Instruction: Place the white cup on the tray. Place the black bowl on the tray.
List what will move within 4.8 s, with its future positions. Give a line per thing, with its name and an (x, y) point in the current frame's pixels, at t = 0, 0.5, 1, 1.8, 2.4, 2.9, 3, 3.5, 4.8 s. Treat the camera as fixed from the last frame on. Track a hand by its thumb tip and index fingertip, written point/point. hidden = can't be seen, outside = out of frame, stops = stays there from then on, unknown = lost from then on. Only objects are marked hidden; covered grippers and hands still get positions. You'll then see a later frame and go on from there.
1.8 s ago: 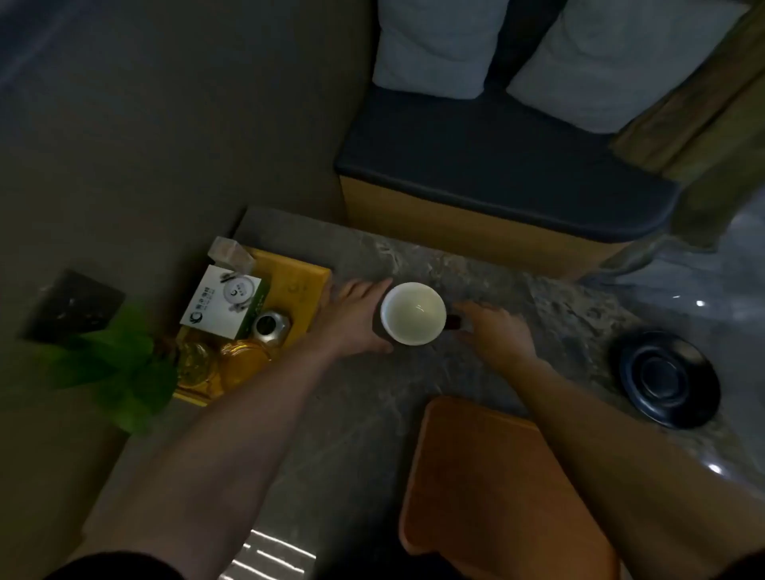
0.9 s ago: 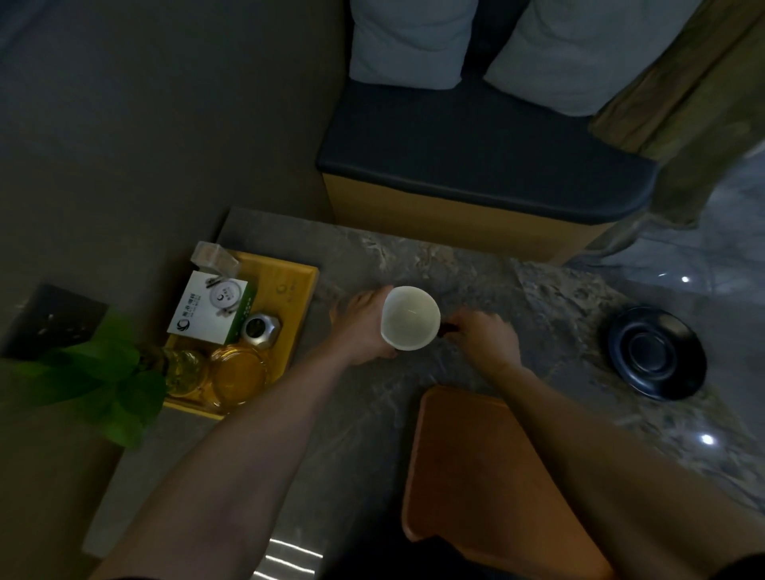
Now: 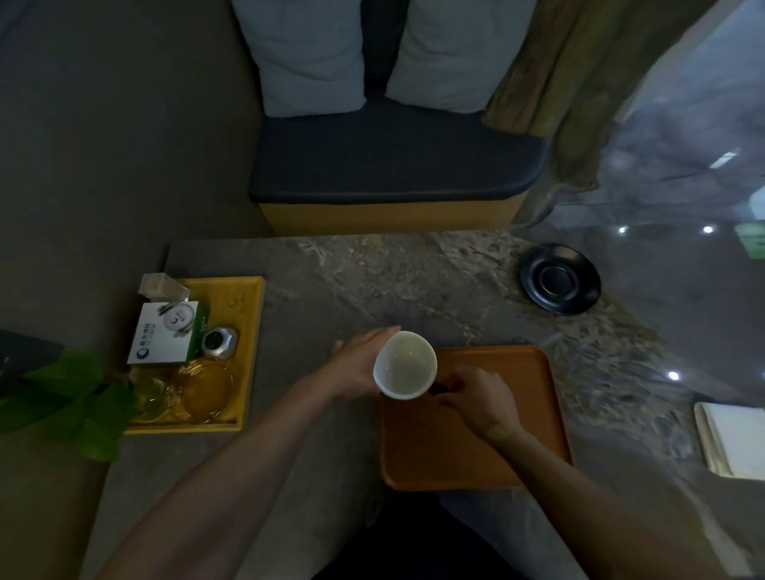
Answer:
left hand: (401, 391)/(396, 323) (403, 392)/(410, 334) (397, 381)/(404, 329) (392, 402)/(372, 401) (536, 435)/(514, 398) (583, 415)/(559, 395) (585, 408)/(561, 388) (533, 359)/(512, 341) (541, 312)/(517, 255)
right hand: (439, 397)/(443, 390) (433, 415)/(440, 411) (427, 416)/(436, 407) (479, 407)/(487, 406) (686, 456)/(679, 456) (711, 422)/(695, 419) (696, 412)/(682, 408) (643, 362)/(628, 344) (582, 312)/(594, 258)

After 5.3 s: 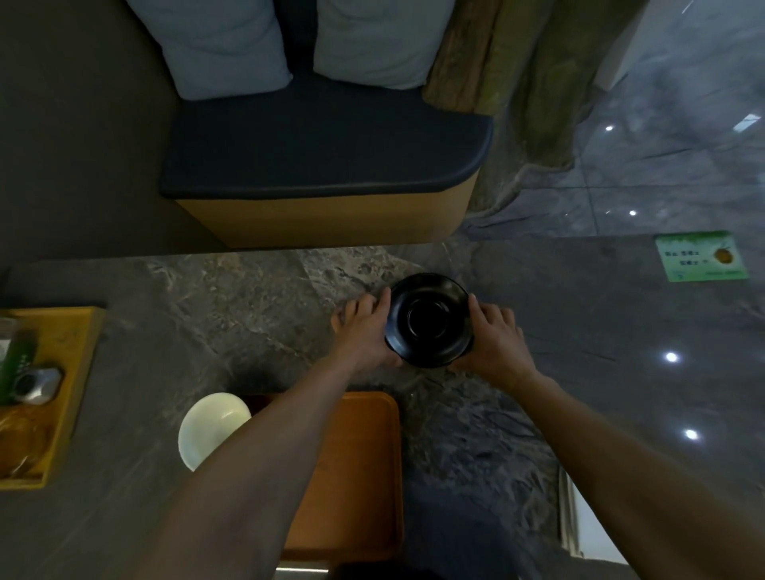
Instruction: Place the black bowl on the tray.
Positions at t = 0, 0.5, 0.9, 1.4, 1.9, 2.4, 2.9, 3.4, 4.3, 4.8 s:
shallow black bowl: (428, 319) (422, 370) (412, 434) (365, 487) (344, 500) (346, 481) (345, 471) stops
left hand: (403, 361)/(384, 288) (398, 419)/(369, 330) (390, 491)/(352, 392) (347, 542)/(299, 448) (326, 546)/(292, 451) (316, 527)/(297, 438) (316, 514)/(298, 431) (318, 515)/(298, 434) (368, 558)/(360, 539) (500, 561)/(478, 535)
right hand: (443, 365)/(472, 295) (442, 422)/(470, 331) (441, 494)/(454, 382) (390, 555)/(404, 430) (358, 563)/(392, 450) (356, 534)/(393, 442) (353, 523)/(395, 434) (359, 523)/(397, 432) (492, 572)/(491, 535) outside/(640, 552)

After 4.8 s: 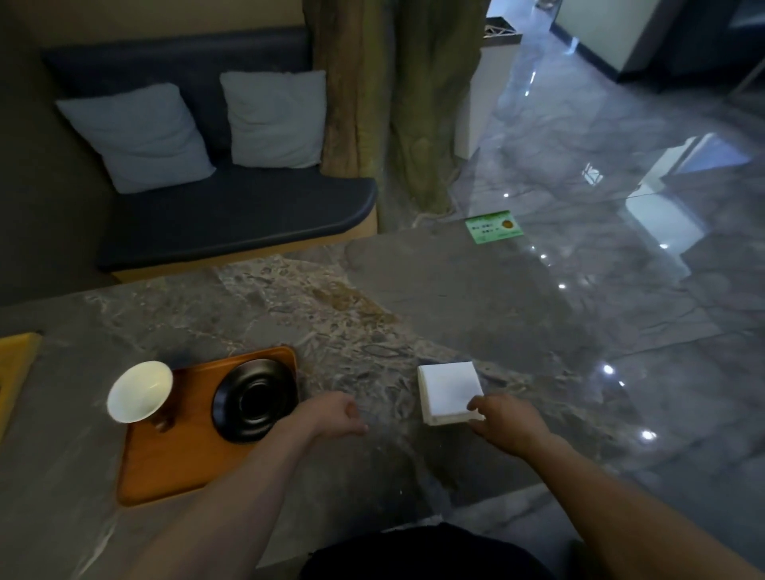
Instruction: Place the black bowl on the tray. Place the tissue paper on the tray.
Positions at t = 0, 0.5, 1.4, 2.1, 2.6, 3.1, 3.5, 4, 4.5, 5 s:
white folded tissue paper: (451, 392) (451, 392) (453, 403) (434, 384) (332, 414) (178, 485) (159, 499) (170, 482) (166, 472) (165, 459)
left hand: (370, 428)/(358, 423) (428, 399)/(415, 379) (430, 393)/(428, 373) (410, 374)/(403, 361) (297, 405)/(286, 391) (136, 476)/(130, 462) (127, 520)/(112, 478) (143, 499)/(125, 467) (139, 487)/(126, 455) (140, 469)/(134, 433)
right hand: (470, 419)/(469, 403) (482, 396)/(480, 365) (465, 403)/(465, 376) (454, 355)/(457, 362) (337, 390)/(344, 369) (197, 501)/(210, 428) (177, 508)/(195, 452) (192, 489)/(208, 439) (188, 480)/(199, 440) (187, 467)/(205, 424)

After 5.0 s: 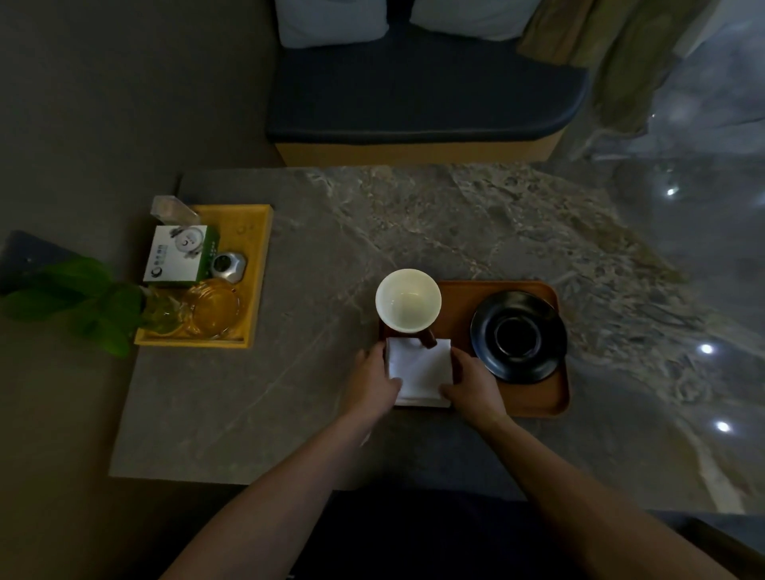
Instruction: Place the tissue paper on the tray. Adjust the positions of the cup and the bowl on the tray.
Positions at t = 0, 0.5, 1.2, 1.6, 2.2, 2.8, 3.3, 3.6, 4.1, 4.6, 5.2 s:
left hand: (400, 377)/(385, 338) (401, 379)/(384, 336) (393, 395)/(390, 364) (366, 336)/(363, 314) (385, 327)/(399, 262) (403, 334)/(385, 279) (386, 331)/(388, 262) (402, 334)/(398, 274) (409, 333)/(398, 271) stops
right hand: (443, 387)/(452, 346) (441, 385)/(452, 340) (437, 400)/(442, 361) (441, 356)/(449, 333) (427, 340)/(436, 318) (435, 320)/(438, 296) (428, 316)/(433, 289) (448, 304)/(445, 282) (452, 306)/(448, 281) (454, 302)/(449, 277) (460, 300)/(451, 277)

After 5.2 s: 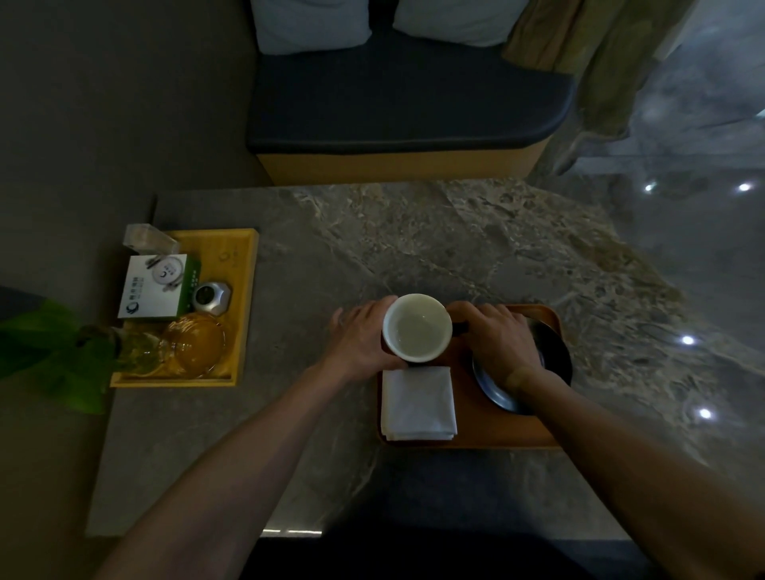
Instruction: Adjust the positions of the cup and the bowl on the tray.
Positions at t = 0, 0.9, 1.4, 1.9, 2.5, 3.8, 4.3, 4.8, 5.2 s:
shallow black bowl: (538, 358) (538, 358) (538, 358) (538, 358) (538, 358) (527, 368) (527, 381) stops
left hand: (409, 364)/(397, 297) (407, 366)/(390, 295) (391, 396)/(378, 352) (432, 429)/(425, 394) (488, 416)/(465, 375) (498, 405)/(474, 344) (497, 416)/(473, 355) stops
right hand: (461, 330)/(451, 306) (457, 333)/(455, 311) (471, 388)/(480, 355) (522, 446)/(523, 417) (590, 417)/(583, 382) (547, 417)/(565, 346) (547, 426)/(565, 356) (547, 426)/(558, 356) (545, 423)/(557, 354)

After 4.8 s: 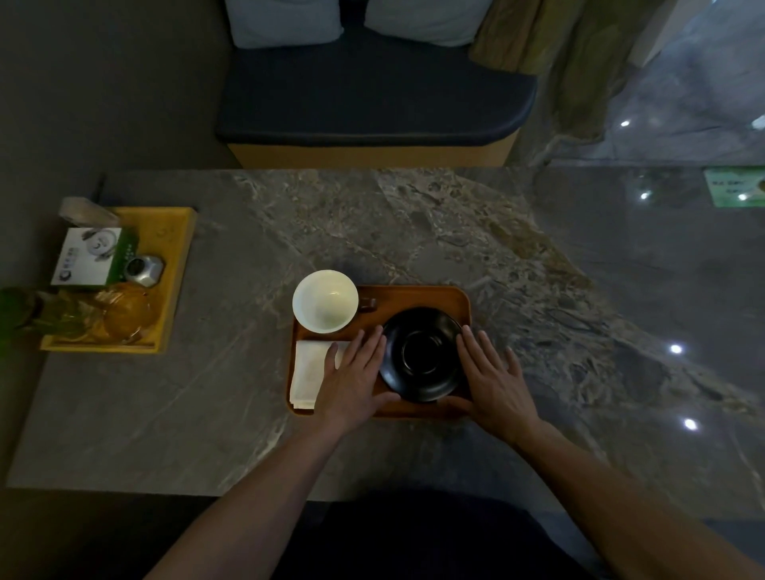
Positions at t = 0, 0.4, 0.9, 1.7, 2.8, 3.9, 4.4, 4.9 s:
left hand: (399, 390)/(383, 331) (397, 388)/(383, 330) (395, 384)/(381, 327) (394, 386)/(382, 329) (391, 383)/(379, 326) (276, 415)/(278, 377) (291, 414)/(297, 369) (298, 403)/(307, 371)
right hand: (438, 397)/(461, 335) (438, 395)/(459, 332) (437, 392)/(458, 329) (436, 394)/(459, 334) (436, 392)/(456, 329) (351, 416)/(354, 389) (337, 425)/(338, 382) (348, 421)/(337, 385)

